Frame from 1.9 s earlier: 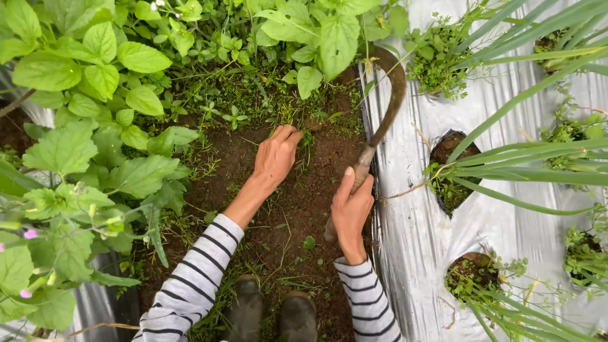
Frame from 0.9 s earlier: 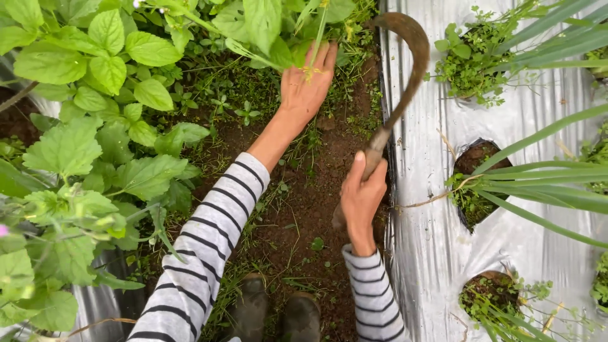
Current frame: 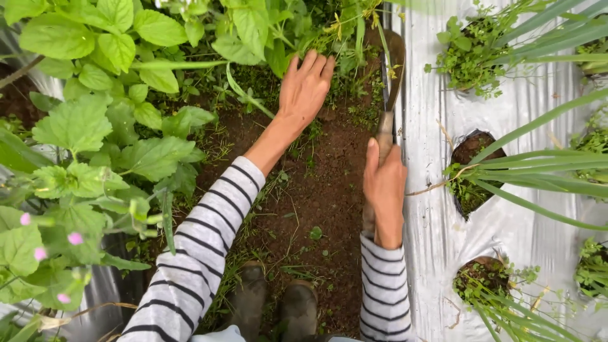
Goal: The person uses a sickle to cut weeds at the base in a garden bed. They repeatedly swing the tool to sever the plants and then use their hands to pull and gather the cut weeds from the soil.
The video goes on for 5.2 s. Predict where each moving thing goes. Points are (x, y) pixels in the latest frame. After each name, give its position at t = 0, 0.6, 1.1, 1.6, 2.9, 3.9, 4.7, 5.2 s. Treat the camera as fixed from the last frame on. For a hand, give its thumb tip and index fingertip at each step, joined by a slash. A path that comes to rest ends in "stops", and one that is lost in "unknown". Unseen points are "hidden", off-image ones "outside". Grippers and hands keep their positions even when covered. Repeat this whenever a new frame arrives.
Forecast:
sickle with wooden handle: (389, 112) (389, 112) (381, 127) (382, 112) (367, 124) (350, 123) (368, 165) (357, 162)
bunch of green weeds: (290, 52) (286, 76) (280, 90) (293, 104) (293, 97) (288, 105) (263, 112) (244, 125)
left hand: (319, 77)/(329, 55) (316, 104)/(321, 95) (304, 116)/(307, 108) (299, 142)/(306, 121) (268, 128)/(281, 108) (258, 137)/(273, 120) (305, 127)/(320, 103) (265, 121)/(285, 107)
right hand: (374, 143)/(372, 157) (377, 141)/(380, 157) (357, 159)/(368, 177) (356, 140)/(362, 153) (348, 149)/(347, 160) (337, 144)/(328, 157) (347, 187)/(349, 193) (345, 177)/(340, 190)

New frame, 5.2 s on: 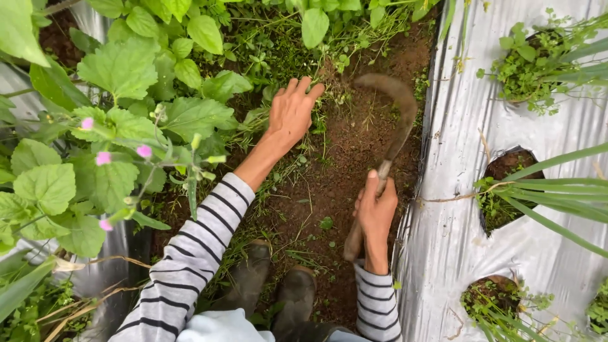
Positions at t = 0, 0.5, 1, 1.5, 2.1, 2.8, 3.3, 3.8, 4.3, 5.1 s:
sickle with wooden handle: (389, 160) (382, 134) (351, 144) (350, 163) (350, 171) (334, 157) (359, 125) (350, 118) (335, 124) (357, 131)
bunch of green weeds: (275, 105) (276, 104) (268, 123) (265, 145) (264, 153) stops
left hand: (297, 103)/(320, 92) (297, 108)/(316, 98) (288, 131)/(305, 125) (279, 170)/(288, 166) (254, 181)/(269, 174) (249, 190)/(269, 176) (248, 194)/(267, 177) (247, 195)/(267, 179) stops
right hand: (374, 173)/(365, 185) (360, 147)/(354, 161) (329, 168)/(334, 168) (329, 184)/(334, 184) (326, 197)/(328, 197) (312, 185)/(314, 185) (338, 171)/(323, 177) (333, 156)/(319, 168) (321, 161)/(311, 172) (342, 168)/(329, 176)

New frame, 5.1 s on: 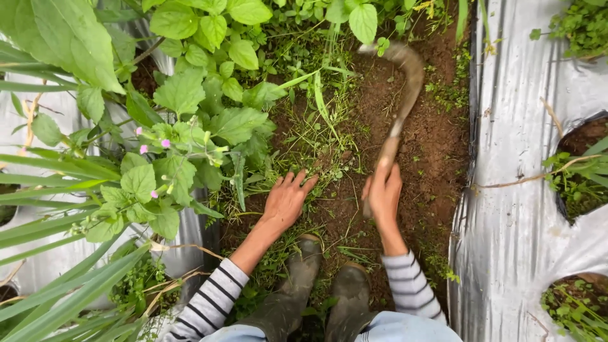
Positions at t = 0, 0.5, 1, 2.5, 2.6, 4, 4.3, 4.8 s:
sickle with wooden handle: (399, 122) (408, 118) (401, 113) (390, 96) (362, 125) (409, 138) (365, 169) (378, 170)
left hand: (295, 197)/(314, 179) (295, 197)/(314, 180) (296, 194)/(315, 178) (297, 196)/(314, 182) (299, 195)/(315, 180) (304, 194)/(319, 184) (306, 195)/(318, 185) (308, 189)/(317, 181)
right hand: (385, 161)/(373, 170) (388, 157)/(379, 169) (380, 153)/(373, 161) (374, 124)/(361, 136) (360, 155)/(349, 173) (402, 152)/(392, 160) (359, 177)/(354, 191) (369, 185)/(365, 194)

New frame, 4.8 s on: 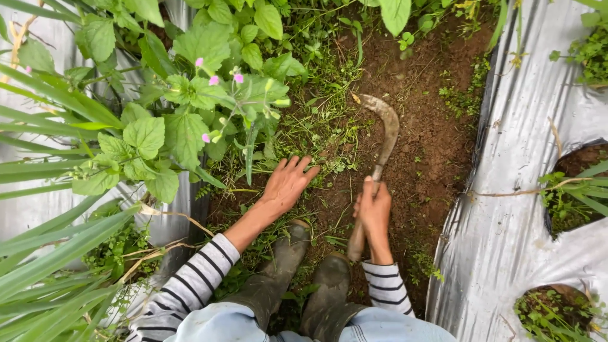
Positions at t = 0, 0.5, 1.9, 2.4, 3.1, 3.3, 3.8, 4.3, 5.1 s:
sickle with wooden handle: (379, 166) (378, 154) (352, 143) (377, 128) (386, 115) (388, 115) (362, 143) (352, 145) (347, 133)
left hand: (306, 175)/(316, 168) (306, 179)/(314, 172) (298, 179)/(316, 173) (321, 159)/(325, 161) (297, 164)/(303, 153) (308, 168)/(320, 161) (312, 170)/(325, 161) (308, 169)/(324, 162) (286, 156)/(301, 154)
right hand: (368, 179)/(362, 188) (368, 162)/(361, 174) (339, 156)/(341, 165) (353, 157)/(359, 168) (357, 146)/(360, 158) (355, 151)/(359, 162) (364, 163)/(355, 183) (356, 163)/(346, 184) (349, 152)/(341, 171)

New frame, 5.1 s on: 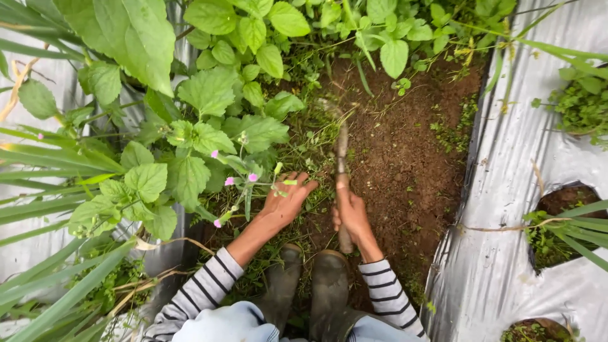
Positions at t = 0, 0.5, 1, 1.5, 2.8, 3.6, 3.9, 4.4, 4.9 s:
sickle with wooden handle: (341, 163) (354, 150) (356, 151) (357, 141) (355, 133) (349, 139) (357, 129) (340, 118) (346, 194)
bunch of green weeds: (306, 157) (306, 157) (306, 157) (306, 157) (306, 157) (306, 157) (306, 157) (306, 157) (308, 189)
left hand: (280, 181)/(295, 179) (310, 197)/(315, 183) (301, 197)/(312, 189) (284, 184)/(301, 171) (289, 203)/(308, 198) (293, 200)/(309, 195) (299, 203)/(311, 193) (290, 206)/(309, 199) (296, 168)/(322, 138)
right hand: (343, 182)/(335, 200) (354, 169)/(340, 187) (355, 168)/(342, 189) (353, 159)/(342, 174) (345, 154)/(336, 168) (343, 157)/(336, 176) (348, 150)/(338, 165) (337, 139)/(331, 156) (344, 217)/(341, 229)

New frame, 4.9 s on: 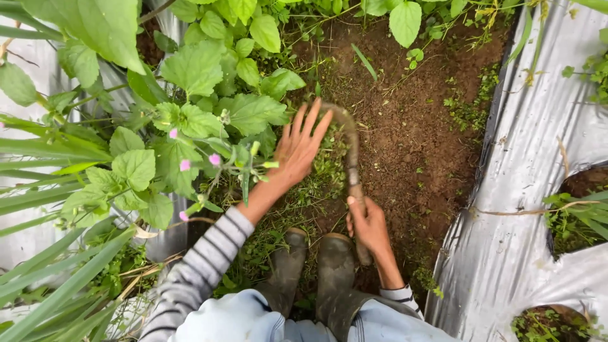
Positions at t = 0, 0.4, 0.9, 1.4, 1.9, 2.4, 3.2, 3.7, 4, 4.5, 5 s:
sickle with wooden handle: (353, 175) (365, 164) (361, 158) (369, 125) (343, 179) (354, 143) (392, 158) (389, 142) (381, 151) (392, 124) (398, 120)
bunch of green weeds: (313, 171) (316, 172) (299, 183) (303, 192) (300, 191) (296, 187) (308, 205) (306, 192) (306, 193) (309, 189) (310, 185)
left hand: (301, 150)/(328, 116) (300, 152)/(320, 145) (272, 175)/(284, 161) (276, 190)/(292, 165) (300, 158)/(308, 115) (295, 158)/(304, 147) (301, 208)/(315, 156) (306, 207)/(313, 168) (304, 203)/(314, 169) (303, 202)/(316, 169) (308, 181)/(319, 148)
right hand: (352, 199)/(349, 212) (364, 181)/(354, 195) (352, 178)/(346, 200) (355, 148)/(346, 161) (341, 197)/(340, 210) (350, 165)/(343, 182) (375, 179)/(365, 194) (372, 166)/(363, 181) (366, 171)/(357, 186) (369, 150)/(360, 164) (375, 151)/(377, 153)

